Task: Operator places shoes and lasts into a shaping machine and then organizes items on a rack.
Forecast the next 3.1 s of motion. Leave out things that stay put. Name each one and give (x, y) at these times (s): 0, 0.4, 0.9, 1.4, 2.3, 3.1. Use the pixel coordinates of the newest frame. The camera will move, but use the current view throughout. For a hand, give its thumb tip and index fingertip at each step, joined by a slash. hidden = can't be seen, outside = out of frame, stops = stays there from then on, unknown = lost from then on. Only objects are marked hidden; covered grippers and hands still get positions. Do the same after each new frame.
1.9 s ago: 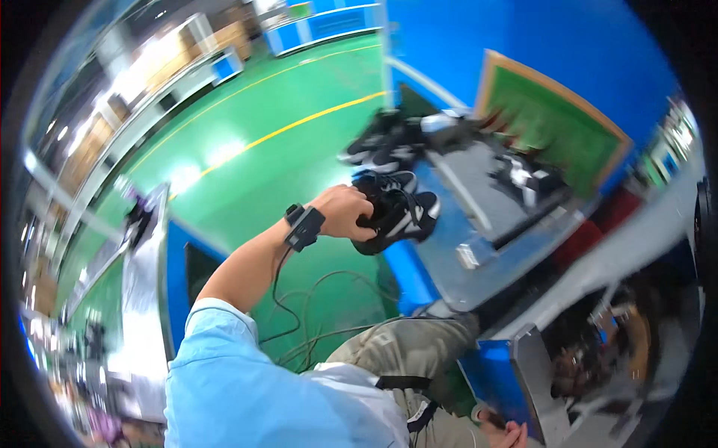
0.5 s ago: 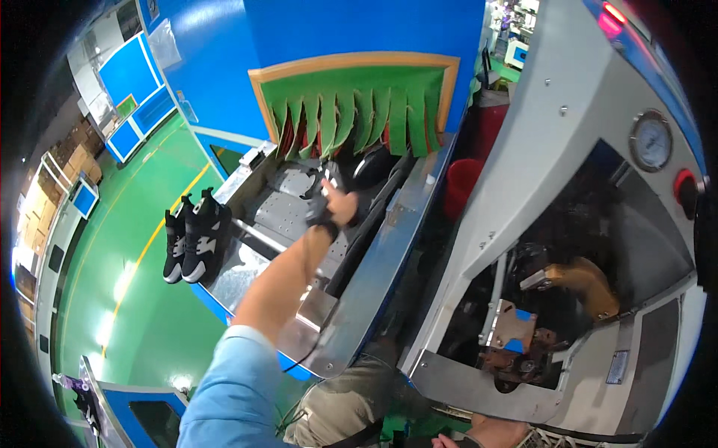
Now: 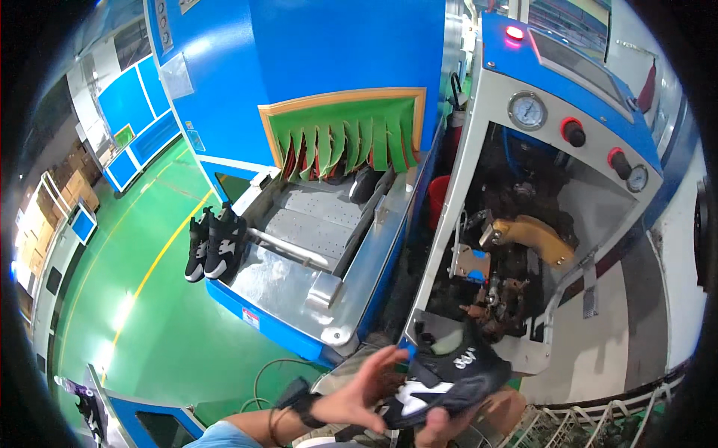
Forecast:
black and grey sneaker: (445, 381) (467, 409) (534, 351) (566, 298) (558, 372) (458, 421)
green shoe last: (447, 340) (460, 382) (515, 319) (524, 307) (538, 285) (528, 398)
left hand: (388, 420)/(397, 345) (442, 404)/(435, 394) (438, 380)/(431, 383) (424, 402)/(420, 403) (459, 379)/(486, 384) (416, 423)/(418, 411)
right hand: (429, 411)/(470, 362) (435, 436)/(502, 411) (543, 367)/(576, 310) (528, 263)/(551, 227) (508, 405)/(550, 375) (506, 432)/(538, 415)

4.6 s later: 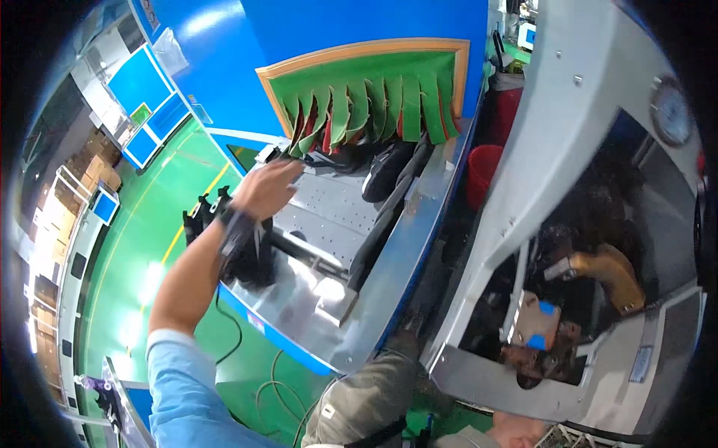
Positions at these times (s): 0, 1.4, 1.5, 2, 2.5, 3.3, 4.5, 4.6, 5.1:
black and grey sneaker: (334, 159) (318, 164) (319, 159) outside (574, 425) (607, 323) outside outside outside
green shoe last: hidden hidden hidden (425, 424) (568, 384) hidden (582, 379) (562, 431) hidden
left hand: (270, 187)/(277, 165) (319, 178)/(302, 156) (321, 180)/(297, 160) outside/(439, 422) outside (506, 382)/(509, 385) outside/(430, 436) outside/(429, 433) outside
right hand: (514, 437)/(517, 430) (452, 436)/(456, 425) (449, 432)/(452, 420) outside/(468, 433) outside/(615, 395) (602, 332)/(635, 267) (562, 412)/(596, 354) outside/(569, 439) outside

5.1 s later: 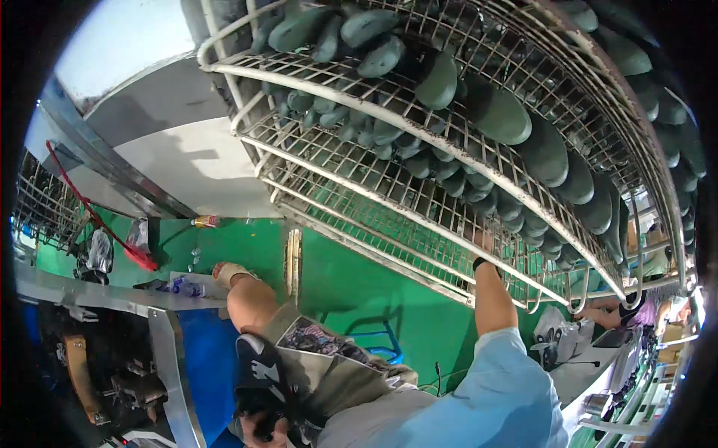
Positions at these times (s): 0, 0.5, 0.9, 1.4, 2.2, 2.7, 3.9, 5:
black and grey sneaker: (264, 381) outside outside outside hidden hidden hidden hidden
black and grey sneaker: outside outside outside outside outside outside (93, 390) (95, 405)
green shoe last: hidden hidden hidden hidden hidden hidden (97, 406) (79, 411)
left hand: (283, 422)/(267, 415) outside outside outside outside outside (225, 429)/(234, 425) (225, 428)/(227, 412)
right hand: (472, 233)/(474, 232) (389, 227)/(394, 221) (198, 337)/(196, 321) (209, 418)/(206, 411) (248, 381)/(245, 373) outside/(184, 434) (93, 401)/(58, 361) (136, 414)/(86, 411)

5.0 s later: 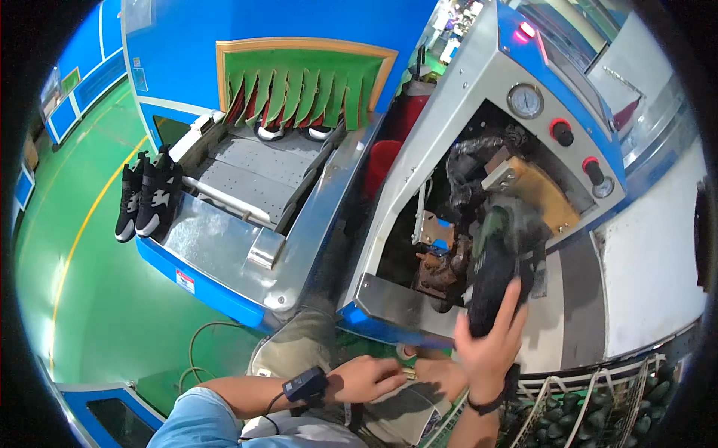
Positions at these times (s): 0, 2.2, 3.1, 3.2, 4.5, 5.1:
black and grey sneaker: (499, 280) (186, 197) stops
black and grey sneaker: (270, 132) (270, 132) (239, 153) (246, 155) (254, 141) (342, 204)
left hand: (403, 382)/(400, 374) (177, 209)/(165, 207) (248, 156)/(234, 165) (260, 164)/(244, 170) (272, 153)/(247, 157) (316, 257)/(302, 200)
right hand: (467, 317)/(517, 281) (440, 424)/(443, 416) (412, 373)/(408, 368) (409, 374)/(406, 368) (394, 410)/(395, 406) (383, 398)/(388, 382)

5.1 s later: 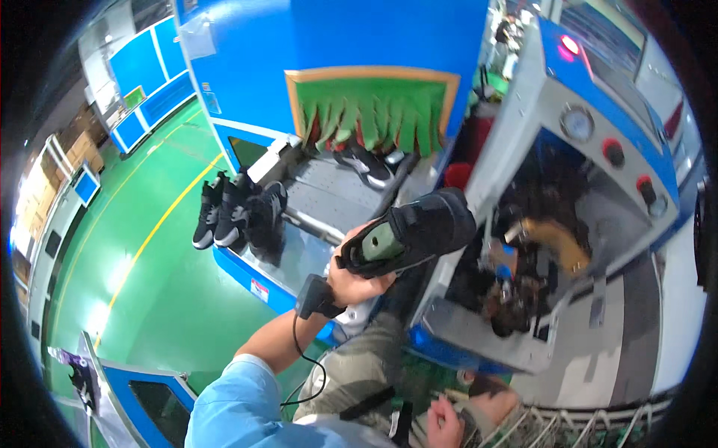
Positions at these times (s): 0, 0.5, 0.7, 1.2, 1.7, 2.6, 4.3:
black and grey sneaker: (413, 232) (479, 399) (448, 426) (565, 346) (568, 298) (550, 407) (301, 226)
green shoe last: (379, 243) (449, 385) (435, 392) (547, 309) (556, 308) (573, 306) hidden
left hand: (390, 276)/(379, 226) (424, 445)/(456, 367) (412, 435)/(431, 402) (472, 387)/(458, 396) (490, 325)/(490, 338) (479, 383)/(503, 380) (305, 260)/(291, 249)
right hand: (434, 411)/(442, 397) (459, 433)/(493, 384) (457, 427)/(464, 399) (569, 349)/(605, 308) (565, 263)/(583, 233) (510, 431)/(551, 413) (562, 437)/(553, 433)

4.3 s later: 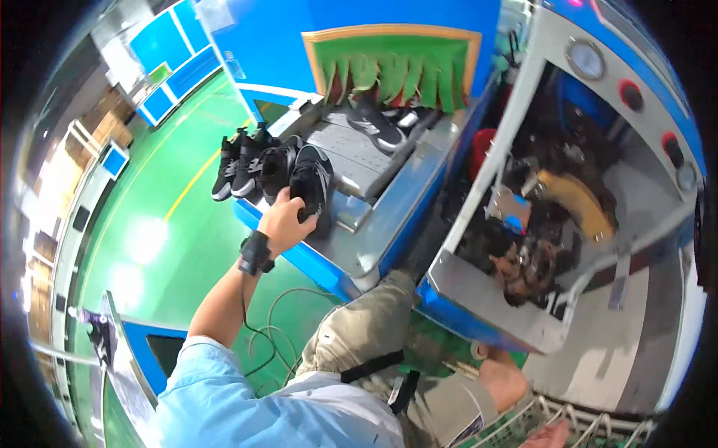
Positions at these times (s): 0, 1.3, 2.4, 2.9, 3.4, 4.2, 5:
black and grey sneaker: (376, 124) (474, 301) (586, 312) (593, 275) (599, 266) (434, 385) (421, 376)
green shoe last: hidden (460, 237) (570, 263) hidden hidden (571, 291) hidden
left hand: (313, 215)/(301, 206) (432, 338)/(444, 241) (451, 374)/(442, 366) (443, 364)/(434, 360) (457, 379)/(447, 370) (431, 400)/(437, 378) (407, 381)/(440, 357)
right hand: (561, 435)/(553, 428) (475, 394)/(531, 339) (600, 311)/(636, 263) (582, 225)/(605, 201) (602, 234)/(637, 190) (577, 339)/(552, 316) unknown

